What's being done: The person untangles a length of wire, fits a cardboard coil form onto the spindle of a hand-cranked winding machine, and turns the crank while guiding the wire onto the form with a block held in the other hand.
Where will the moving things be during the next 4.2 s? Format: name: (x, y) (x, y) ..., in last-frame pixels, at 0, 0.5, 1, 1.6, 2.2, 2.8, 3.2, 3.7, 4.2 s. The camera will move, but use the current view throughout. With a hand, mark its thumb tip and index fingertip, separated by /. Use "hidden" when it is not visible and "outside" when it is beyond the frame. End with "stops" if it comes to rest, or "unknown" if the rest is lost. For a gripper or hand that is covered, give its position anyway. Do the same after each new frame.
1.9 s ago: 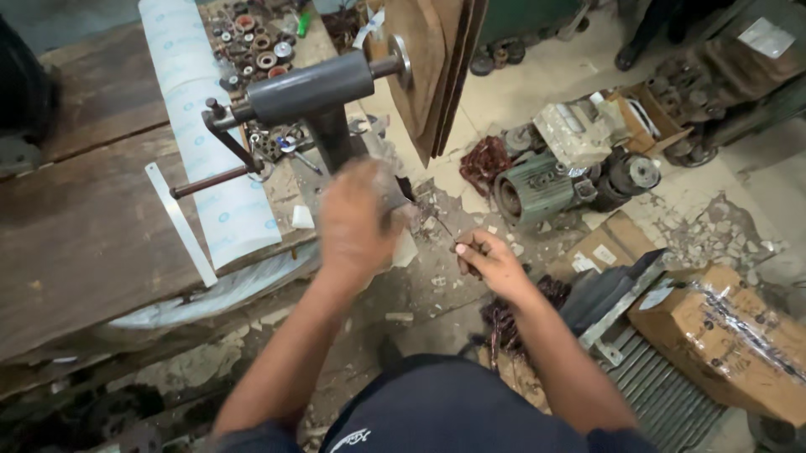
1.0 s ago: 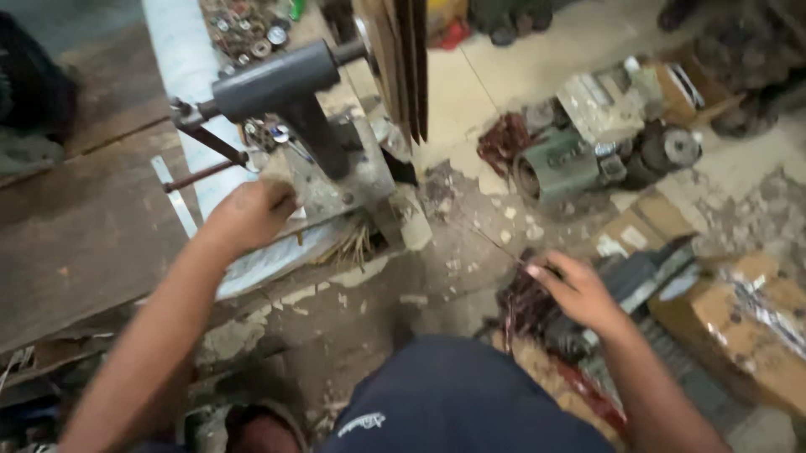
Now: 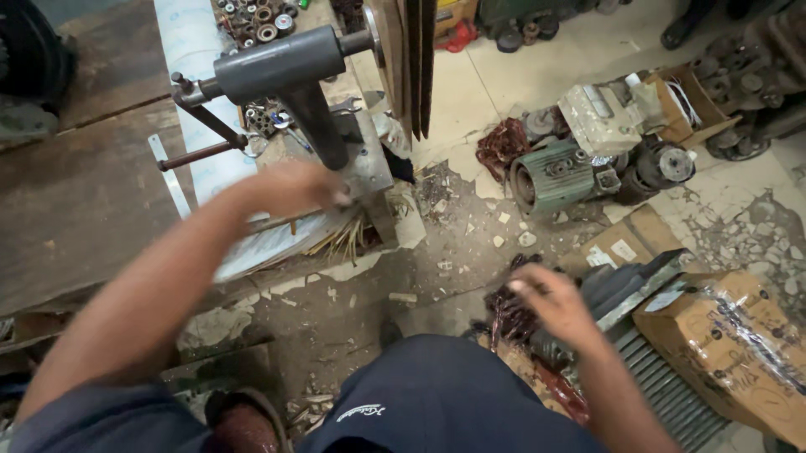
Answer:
thin copper wire: (485, 267) (473, 249) (455, 253) (469, 274) (478, 265) (469, 251) (460, 236) (457, 256) (454, 248)
left hand: (335, 204)/(340, 195) (434, 207)/(449, 187) (424, 204)/(436, 183) (463, 264)/(459, 259) (465, 232)/(463, 222) (464, 235)/(463, 226) (461, 234)/(456, 214) (453, 251)/(447, 233) (439, 227)/(437, 219)
right hand: (517, 286)/(513, 280) (501, 282)/(499, 282) (484, 292)/(477, 288) (488, 288)/(477, 286) (500, 307)/(494, 297) (482, 271)/(476, 262) (467, 250)/(465, 247) (462, 259)/(463, 259) (460, 260)/(462, 260)

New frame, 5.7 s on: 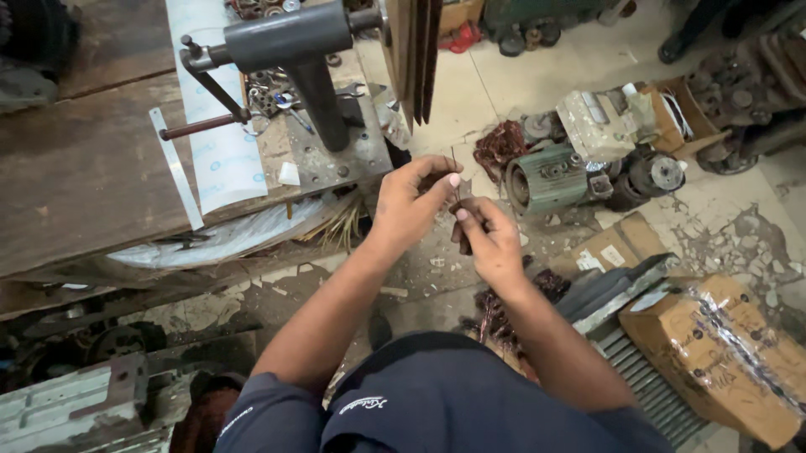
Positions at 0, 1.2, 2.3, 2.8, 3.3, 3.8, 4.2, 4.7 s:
thin copper wire: (456, 195) (453, 196) (434, 191) (437, 212) (421, 212) (416, 211) (422, 226) (424, 236)
left hand: (454, 179)/(455, 167) (441, 172)/(435, 156) (420, 160)/(417, 156) (397, 152)/(396, 150) (388, 169)/(385, 169) (383, 181)/(381, 179) (376, 195)/(380, 198) (375, 211)/(374, 184)
right hand: (462, 212)/(455, 213) (462, 220)/(455, 202) (443, 220)/(446, 214) (462, 251)/(459, 247) (455, 250)/(448, 243) (444, 242)/(440, 235) (455, 251)/(455, 246) (458, 258)/(452, 253)

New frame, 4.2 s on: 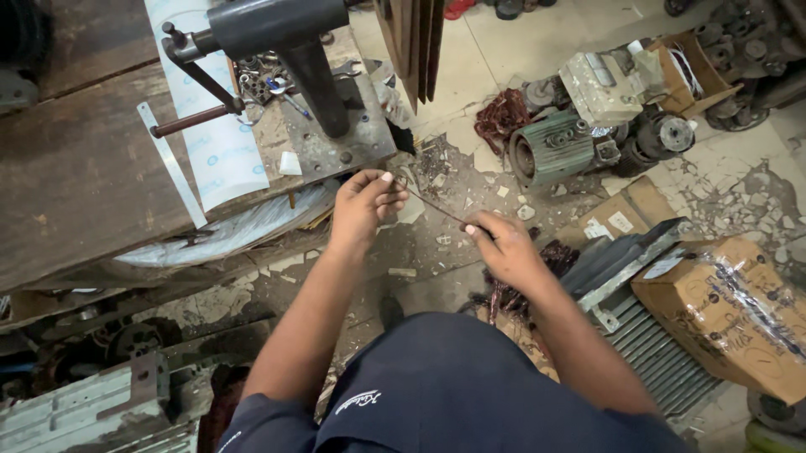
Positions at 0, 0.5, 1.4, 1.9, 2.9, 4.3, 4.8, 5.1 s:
thin copper wire: (435, 206) (439, 217) (436, 246) (465, 241) (470, 215) stops
left hand: (384, 177)/(389, 180) (388, 196)/(384, 167) (405, 244)/(400, 253) (450, 242)/(451, 237) (450, 209)/(459, 224) (458, 211)/(453, 231) (450, 202)/(458, 221) (448, 201)/(461, 215)
right hand: (471, 230)/(471, 225) (476, 237)/(469, 233) (471, 255)/(473, 249) (480, 249)/(474, 241) (486, 227)/(487, 223) (478, 227)/(479, 224) (483, 222)/(485, 222) (487, 224)/(482, 231)

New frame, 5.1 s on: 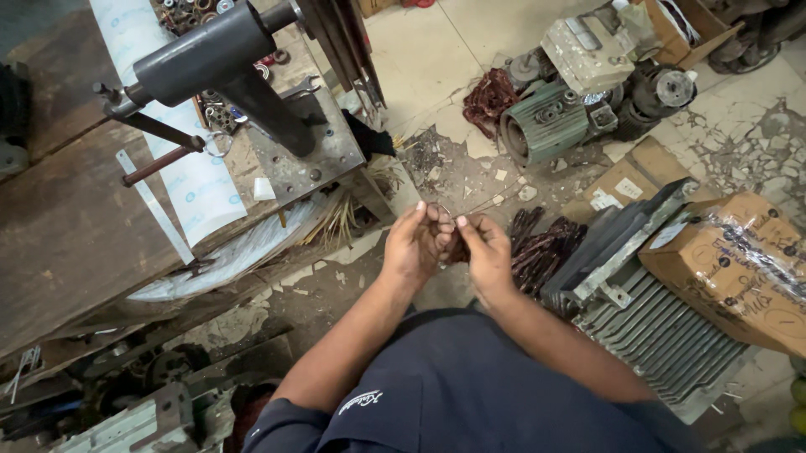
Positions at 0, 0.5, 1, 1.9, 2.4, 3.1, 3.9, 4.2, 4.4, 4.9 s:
thin copper wire: (445, 213) (451, 223) (447, 225) (441, 235) (435, 230) (435, 220) (436, 225) stops
left hand: (418, 203)/(433, 216) (422, 230)/(437, 231) (427, 238)/(436, 237) (414, 243)/(424, 249) (409, 236)/(421, 235) (409, 222)/(422, 224) (410, 227)/(421, 225) (410, 226)/(425, 222) (418, 247)/(416, 209) (433, 225)/(429, 247)
right hand: (463, 221)/(458, 228) (469, 221)/(467, 219) (466, 224)/(462, 223) (455, 234)/(447, 230) (451, 237)/(445, 233) (456, 228)/(455, 219) stops

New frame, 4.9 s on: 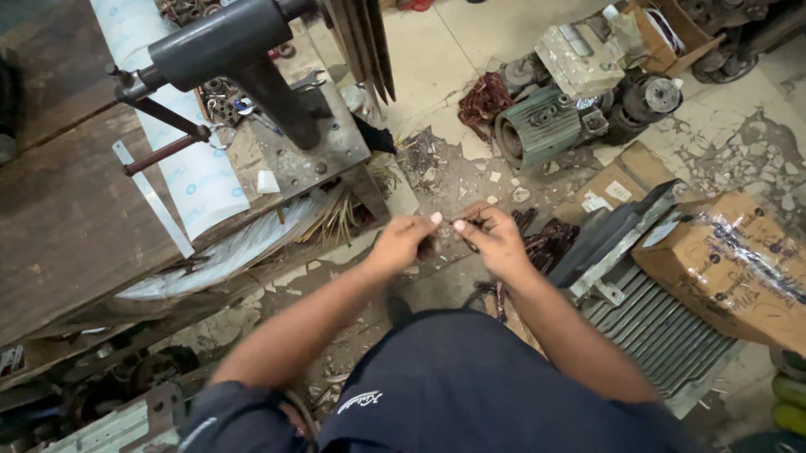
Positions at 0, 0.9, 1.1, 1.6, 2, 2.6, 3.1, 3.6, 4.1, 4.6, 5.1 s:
thin copper wire: (447, 223) (434, 220) (432, 221) (422, 228) (425, 211) (443, 159) (444, 11) outside outside outside outside
layered cardboard coil form: (360, 44) (360, 44) (360, 44) (360, 44) (360, 44) (360, 44) (360, 44) (313, 20) (297, 11) (301, 24) (297, 30)
left hand: (442, 220)/(436, 242) (412, 217)/(423, 224) (410, 214)/(422, 218) (411, 238)/(411, 217) (402, 217)/(409, 205) (416, 150)/(424, 154) (308, 79)/(317, 57) outside outside outside outside
right hand: (460, 226)/(460, 224) (449, 228)/(451, 229) (448, 227)/(449, 228) (434, 226)/(437, 227) (445, 215)/(447, 214) (459, 153)/(461, 154) (463, 13)/(467, 17) (415, 3)/(419, 5) (383, 22)/(387, 9) (392, 19)/outside outside

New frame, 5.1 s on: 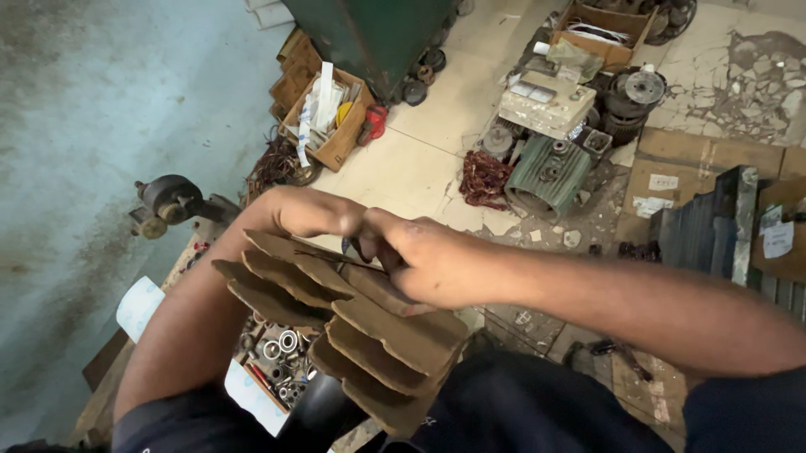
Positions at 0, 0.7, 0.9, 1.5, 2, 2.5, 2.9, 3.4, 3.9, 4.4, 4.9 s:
thin copper wire: (346, 262) (369, 270) (366, 266) (451, 301) (394, 262) (426, 281) (454, 296) (489, 316) (463, 327) (454, 311) (459, 313)
layered cardboard coil form: (343, 327) (340, 328) (340, 324) (348, 321) (362, 290) (440, 294) (424, 287) (444, 287) (359, 310) (347, 317) (352, 289)
left hand: (359, 229)/(372, 259) (327, 276)/(376, 272) (336, 278)/(383, 262) (332, 268)/(384, 271) (352, 256)/(397, 262) (392, 242)/(411, 250) (376, 248)/(417, 249) (382, 255)/(421, 253) (353, 268)/(399, 270) (345, 276)/(395, 277) (313, 225)/(344, 224)
right hand: (392, 270)/(371, 247) (414, 294)/(388, 261) (418, 303)/(383, 266) (478, 320)/(471, 325) (398, 270)/(401, 269) (334, 263)/(349, 232) (390, 332)/(403, 299) (564, 387)/(568, 365) (496, 344)/(488, 336) (492, 336)/(487, 329) (484, 334)/(487, 330)

